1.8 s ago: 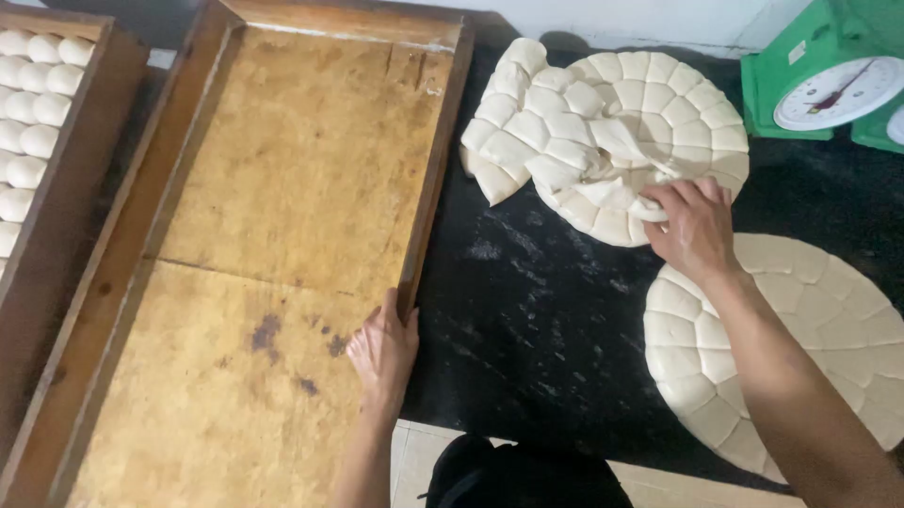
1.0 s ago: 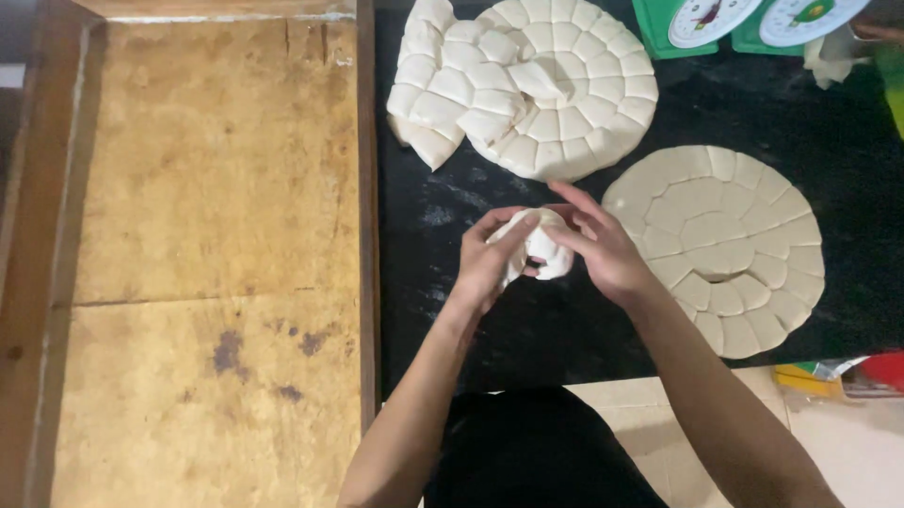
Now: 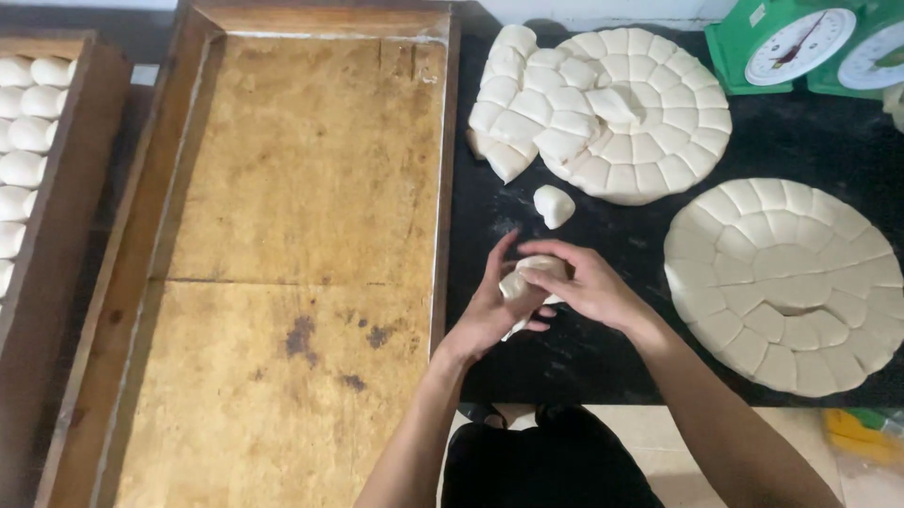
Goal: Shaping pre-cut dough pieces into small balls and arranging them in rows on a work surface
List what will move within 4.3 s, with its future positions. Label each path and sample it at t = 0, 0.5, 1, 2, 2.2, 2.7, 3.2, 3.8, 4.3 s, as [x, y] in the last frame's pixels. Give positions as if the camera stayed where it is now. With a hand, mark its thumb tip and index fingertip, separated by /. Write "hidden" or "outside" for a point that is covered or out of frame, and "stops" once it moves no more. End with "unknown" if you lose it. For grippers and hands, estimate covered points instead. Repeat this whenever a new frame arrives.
white dough piece: [541, 272] [613, 290] [608, 321] [612, 262] [572, 300] [595, 307] [605, 277] [421, 178] [422, 181]
white dough piece: [514, 303] [512, 273] [507, 274] [507, 274] [507, 274] [507, 274] [507, 274] [507, 274] [499, 298]
left hand: [550, 294]/[517, 233] [508, 262]/[502, 252] [400, 285]/[389, 263] [347, 304]/[312, 289] stops
right hand: [525, 276]/[518, 249] [610, 276]/[608, 268] [586, 327]/[594, 318] [588, 249]/[602, 254] [544, 295]/[558, 298] [573, 304]/[582, 298] [587, 292]/[605, 252] [424, 193]/[414, 159] [488, 308]/[483, 286]

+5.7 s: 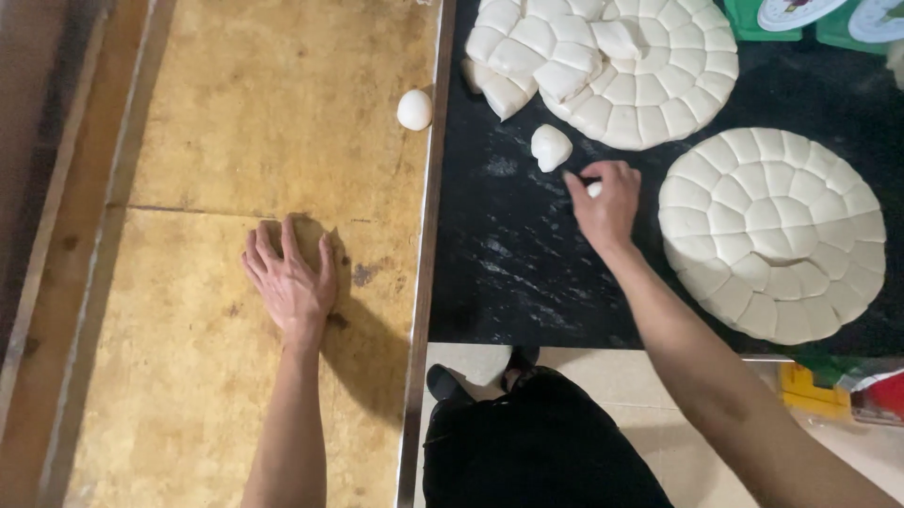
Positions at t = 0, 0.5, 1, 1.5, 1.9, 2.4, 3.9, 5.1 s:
white dough piece: [595, 189] [577, 195] [572, 217] [606, 211] [452, 146] [410, 145] stops
white dough piece: [549, 147] [549, 147] [549, 147] [549, 147] [549, 147] [549, 147] [544, 230] [563, 164]
right hand: [566, 178]/[583, 176] [545, 189]/[564, 187] [543, 213]/[555, 211] [582, 219]/[608, 187] [445, 172]/[445, 119] [469, 108]/[464, 94] [523, 230]/[532, 228] [541, 155]/[554, 154]

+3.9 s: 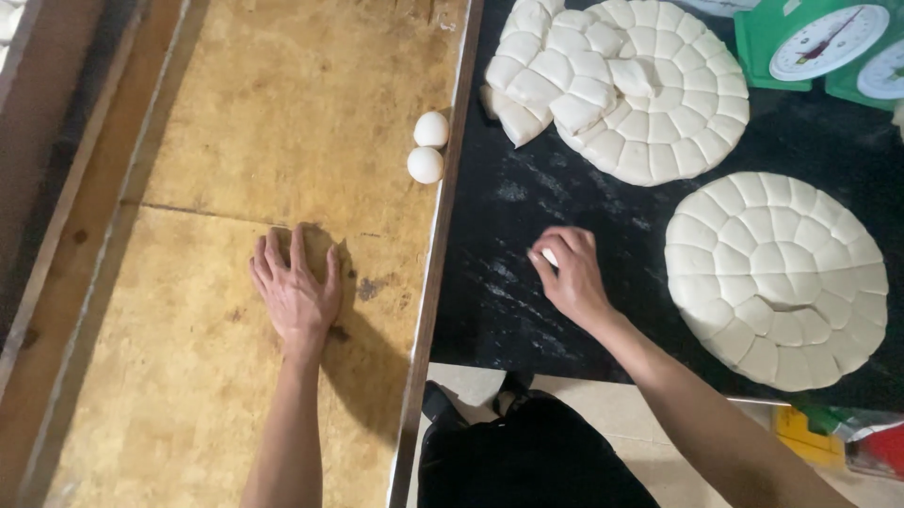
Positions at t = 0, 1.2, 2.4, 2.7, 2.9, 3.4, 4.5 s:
white dough piece: [551, 257] [573, 193] [411, 197] stops
white dough piece: [575, 113] [575, 113] [575, 113] [575, 113] [569, 113] [587, 179] [543, 281]
right hand: [529, 255]/[538, 254] [551, 183]/[564, 182] [417, 214]/[397, 170] [430, 186]/[427, 152] [552, 127]/[562, 110] [579, 200]/[587, 184] [520, 281]/[526, 278]

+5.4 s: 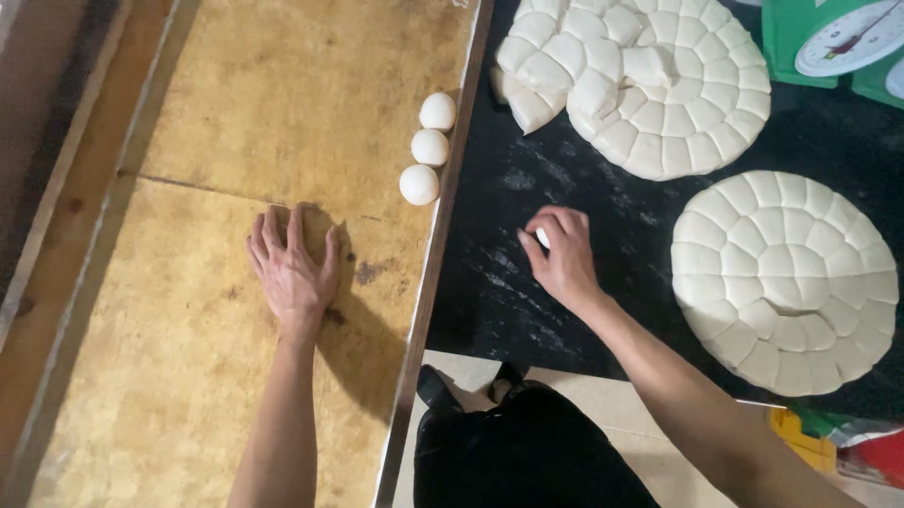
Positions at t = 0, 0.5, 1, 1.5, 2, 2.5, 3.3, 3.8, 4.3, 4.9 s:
white dough piece: [544, 237] [560, 243] [584, 223] [400, 224] [409, 224] stops
white dough piece: [593, 93] [593, 93] [593, 93] [593, 93] [588, 93] [565, 236] [545, 213] [541, 212] [538, 219] [551, 252]
right hand: [519, 236]/[530, 233] [539, 242]/[550, 237] [568, 243]/[590, 205] [403, 242]/[389, 210] [578, 102]/[598, 77] [554, 262]/[567, 229] [502, 211]/[529, 198] [507, 207]/[531, 206] [494, 217]/[525, 219] [531, 252]/[540, 246]

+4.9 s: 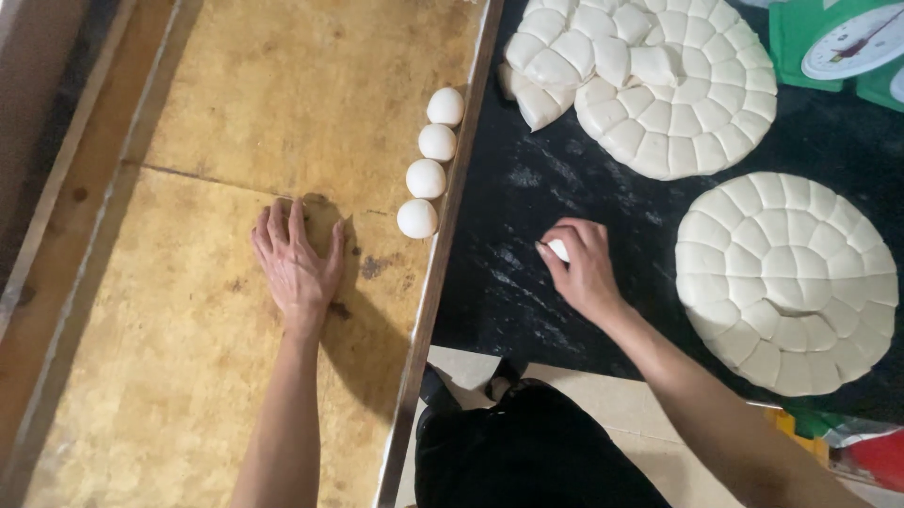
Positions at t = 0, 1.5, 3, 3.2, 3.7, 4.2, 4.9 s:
white dough piece: [558, 250] [400, 261] stops
white dough piece: [653, 65] [653, 65] [603, 208] [552, 260] [554, 257] [553, 262] [580, 194]
right hand: [538, 249]/[547, 243] [407, 278]/[390, 246] [564, 198]/[603, 188] [516, 263]/[539, 259] [528, 258]/[544, 258] [531, 262]/[541, 258] [551, 184]/[571, 184]

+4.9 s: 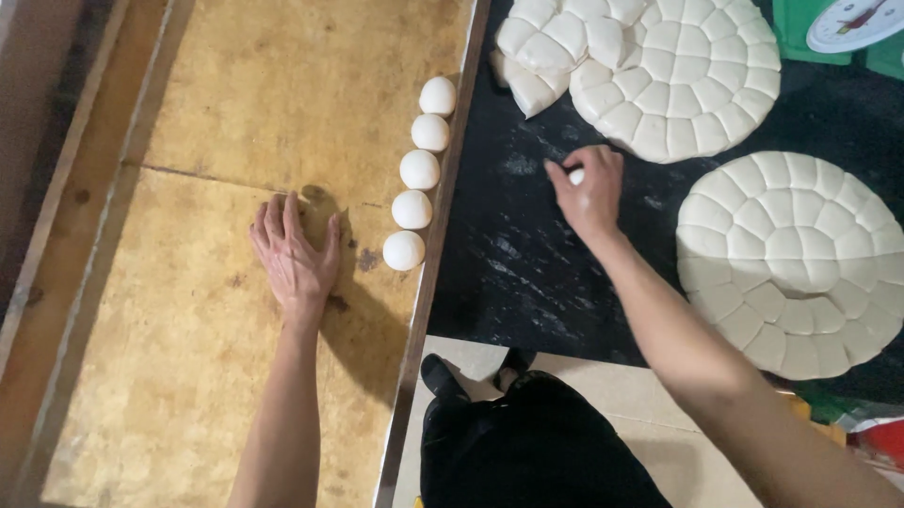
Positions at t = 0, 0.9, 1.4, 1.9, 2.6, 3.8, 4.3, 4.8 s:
white dough piece: [578, 176] [509, 241] [386, 293] stops
white dough piece: hidden hidden hidden [736, 331] [767, 351] [585, 285] [587, 256] [586, 241]
left hand: [334, 219]/[293, 194] [338, 220]/[289, 191] [332, 221]/[286, 196] [331, 219]/[290, 196] [320, 227]/[292, 203] [321, 225]/[282, 197] [223, 275]/[169, 265] [203, 294]/[168, 288]
right hand: [549, 168]/[568, 167] [504, 264]/[508, 216] [394, 318]/[377, 279] [708, 324]/[688, 328] [778, 336]/[789, 343] [562, 275]/[581, 274] [563, 242]/[582, 246] [562, 225]/[575, 229]

